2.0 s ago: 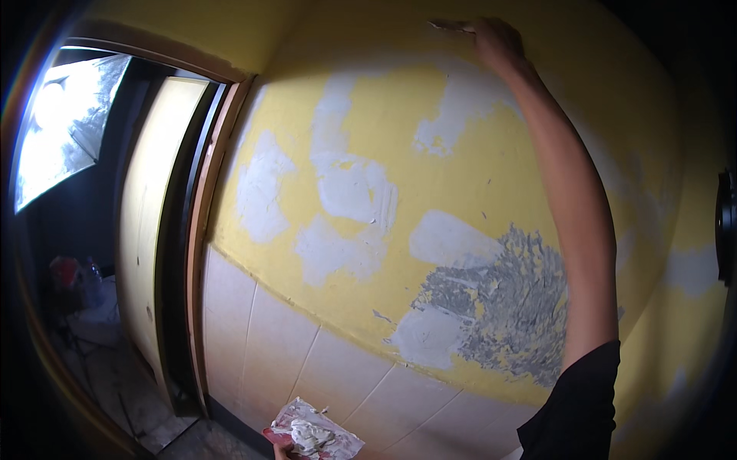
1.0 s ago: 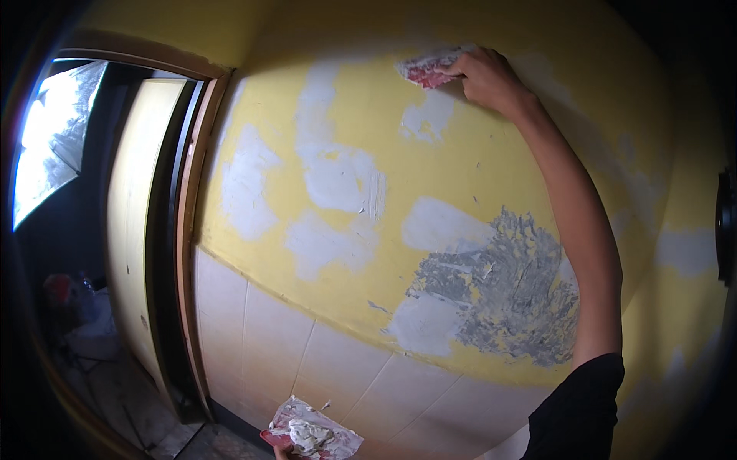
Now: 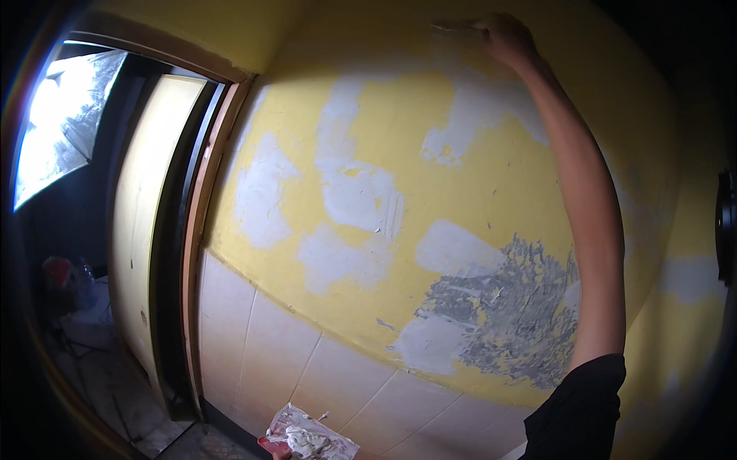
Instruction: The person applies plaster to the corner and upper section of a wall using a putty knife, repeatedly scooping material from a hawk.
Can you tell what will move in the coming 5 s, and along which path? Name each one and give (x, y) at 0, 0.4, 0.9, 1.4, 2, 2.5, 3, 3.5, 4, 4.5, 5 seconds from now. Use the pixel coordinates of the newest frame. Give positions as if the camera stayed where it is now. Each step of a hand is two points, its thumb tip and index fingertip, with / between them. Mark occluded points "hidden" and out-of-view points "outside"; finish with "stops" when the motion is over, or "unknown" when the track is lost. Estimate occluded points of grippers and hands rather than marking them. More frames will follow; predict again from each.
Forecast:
red plastic putty scraper: (454, 25) (432, 53) (419, 74) outside outside outside outside outside outside outside (630, 444)
red scraper heaped with plaster: (306, 437) (304, 440) (305, 446) (318, 441) outside outside outside outside outside outside outside
left hand: (284, 447)/(303, 440) (281, 455)/(302, 451) (274, 451)/(286, 441) (298, 448)/(306, 439) (342, 453)/(353, 447) outside outside outside outside outside outside
right hand: (483, 36)/(470, 31) (452, 56)/(435, 50) (472, 114)/(453, 98) outside outside outside outside outside outside outside unknown

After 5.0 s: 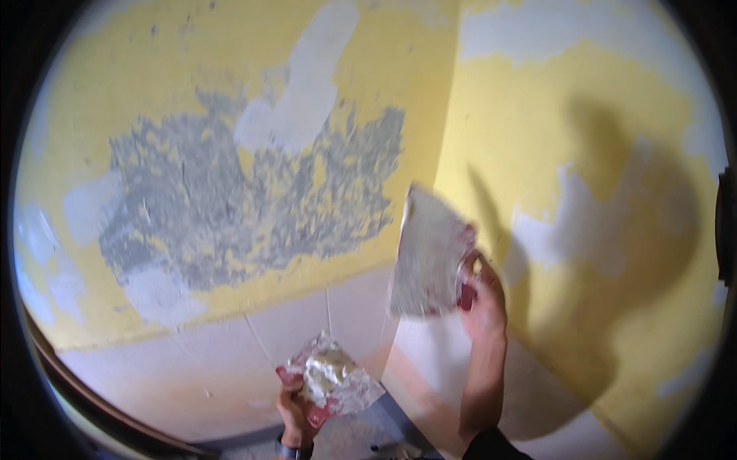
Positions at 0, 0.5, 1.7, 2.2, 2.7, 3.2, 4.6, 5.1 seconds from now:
red plastic putty scraper: (428, 255) outside outside outside (454, 100) (354, 382) (433, 383) (436, 385)
red scraper heaped with plaster: (328, 378) (318, 375) (307, 375) (300, 379) (311, 386) (305, 382) (349, 393) (368, 382)
left hand: (298, 380)/(308, 363) (282, 379)/(306, 370) (275, 384)/(297, 381) (277, 386)/(297, 382) (277, 390)/(295, 384) (287, 395)/(293, 377) (310, 403)/(329, 383) (333, 380)/(357, 365)
right hand: (469, 269)/(469, 246) (487, 11)/outside outside outside (461, 116)/(464, 118) (402, 397)/(385, 383) (456, 367)/(452, 344) (459, 362)/(444, 353)

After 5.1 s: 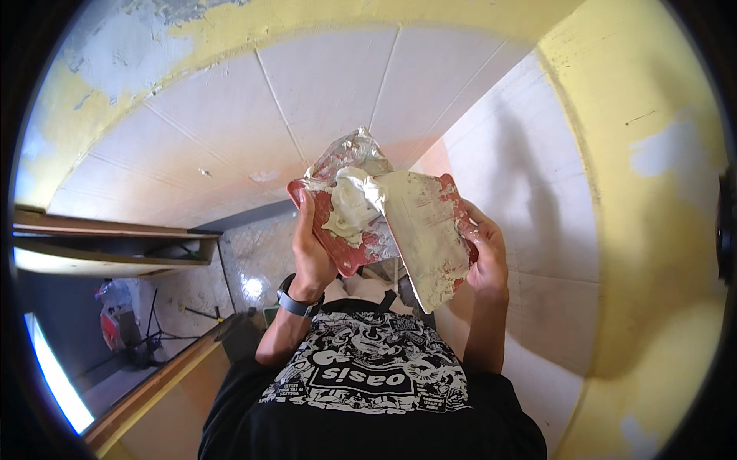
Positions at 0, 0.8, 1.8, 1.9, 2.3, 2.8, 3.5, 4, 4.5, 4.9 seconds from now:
red plastic putty scraper: (425, 236) (632, 205) hidden hidden (649, 43) hidden (436, 228) (418, 236) (426, 228) (463, 203)
red scraper heaped with plaster: (347, 204) (357, 209) (331, 226) (334, 223) (338, 222) (338, 218) (335, 211) (348, 221) (362, 219) (376, 204)
left hand: (303, 192)/(341, 177) (298, 187)/(337, 171) (274, 216)/(305, 196) (277, 213)/(309, 194) (282, 210)/(312, 193) (281, 212)/(311, 193) (285, 214)/(314, 190) (313, 206)/(345, 194) (322, 199)/(356, 185) (324, 185)/(356, 173)
right hand: (462, 223)/(450, 199) (619, 276)/(654, 264) unknown

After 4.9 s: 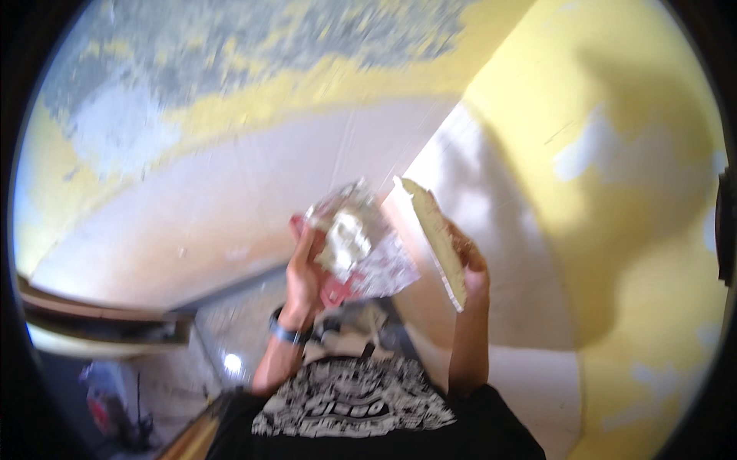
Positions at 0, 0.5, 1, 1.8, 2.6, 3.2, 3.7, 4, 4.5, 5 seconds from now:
red plastic putty scraper: (433, 239) outside outside outside outside outside outside outside outside outside
red scraper heaped with plaster: (352, 246) (357, 242) (343, 252) (339, 248) (337, 247) (336, 250) (336, 249) (341, 250) (348, 248) (331, 253)
left hand: (304, 227)/(333, 218) (309, 230)/(340, 214) (296, 248)/(321, 229) (292, 245)/(318, 227) (295, 242)/(322, 226) (293, 246)/(318, 229) (292, 247)/(321, 241) (296, 248)/(329, 243) (303, 249)/(327, 233) (287, 250)/(314, 244)

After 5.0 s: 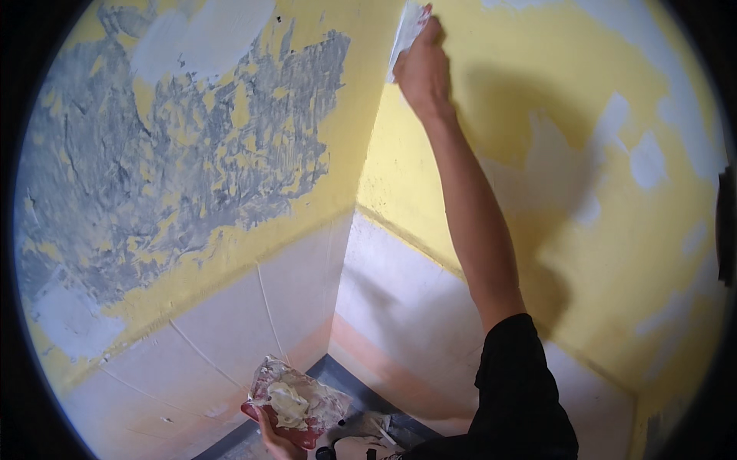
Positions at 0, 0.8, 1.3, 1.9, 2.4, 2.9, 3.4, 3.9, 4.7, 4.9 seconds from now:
red plastic putty scraper: (409, 36) (378, 60) (386, 11) (381, 90) (376, 220) (372, 386) (378, 388) (382, 368) (405, 54) (396, 47)
red scraper heaped with plaster: (295, 402) (282, 413) (280, 413) (273, 420) (271, 423) (281, 406) (297, 398) (310, 386) (304, 395) (299, 399)
left hand: (253, 409)/(277, 399) (242, 419)/(269, 413) (238, 416)/(268, 409) (231, 424)/(262, 415) (235, 429)/(246, 410) (235, 411)/(257, 385) (260, 410)/(279, 381) (263, 394)/(293, 367) (252, 413)/(269, 384) (252, 419)/(268, 390)
right hand: (415, 51)/(439, 23) (382, 95)/(388, 48) (384, 41)/(390, 7) (375, 118)/(384, 89) (400, 240)/(408, 207) (404, 375)/(394, 332) (408, 372)/(396, 338) (421, 358)/(405, 333) (405, 84)/(415, 55) (384, 91)/(394, 64)

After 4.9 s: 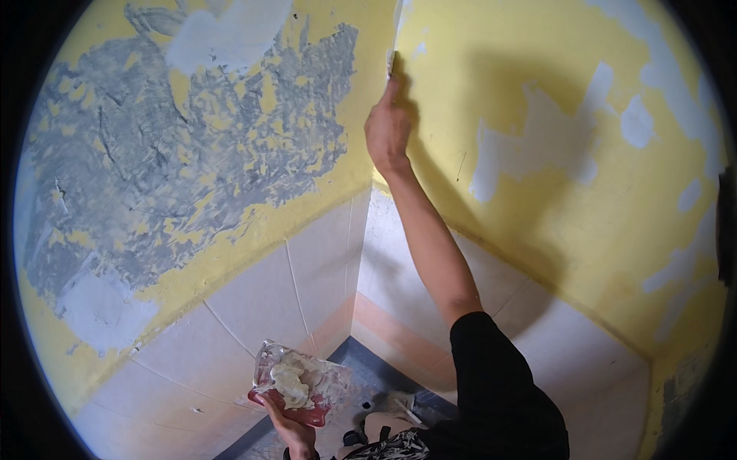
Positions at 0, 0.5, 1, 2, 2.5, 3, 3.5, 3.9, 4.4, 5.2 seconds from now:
red plastic putty scraper: (393, 67) (414, 114) (384, 80) (375, 154) (374, 345) (407, 275) (391, 307) (364, 337) (383, 320) (353, 87)
red scraper heaped with plaster: (297, 383) (296, 381) (293, 390) (288, 393) (304, 380) (307, 370) (286, 384) (295, 406) (286, 385) (283, 390)
left hand: (259, 397)/(273, 374) (256, 394)/(272, 370) (253, 405)/(267, 384) (249, 410)/(265, 387) (257, 391)/(275, 366) (249, 373)/(278, 350) (215, 382)/(239, 359) (233, 376)/(261, 362) (234, 373)/(263, 362) (241, 389)/(258, 371)
right hand: (382, 111)/(391, 84) (411, 136)/(429, 110) (376, 123)/(381, 98) (381, 179)/(385, 157) (408, 337)/(401, 303) (446, 315)/(442, 285) (423, 324)/(411, 302) (386, 303)/(353, 272) (413, 294)/(387, 270) (347, 122)/(364, 84)

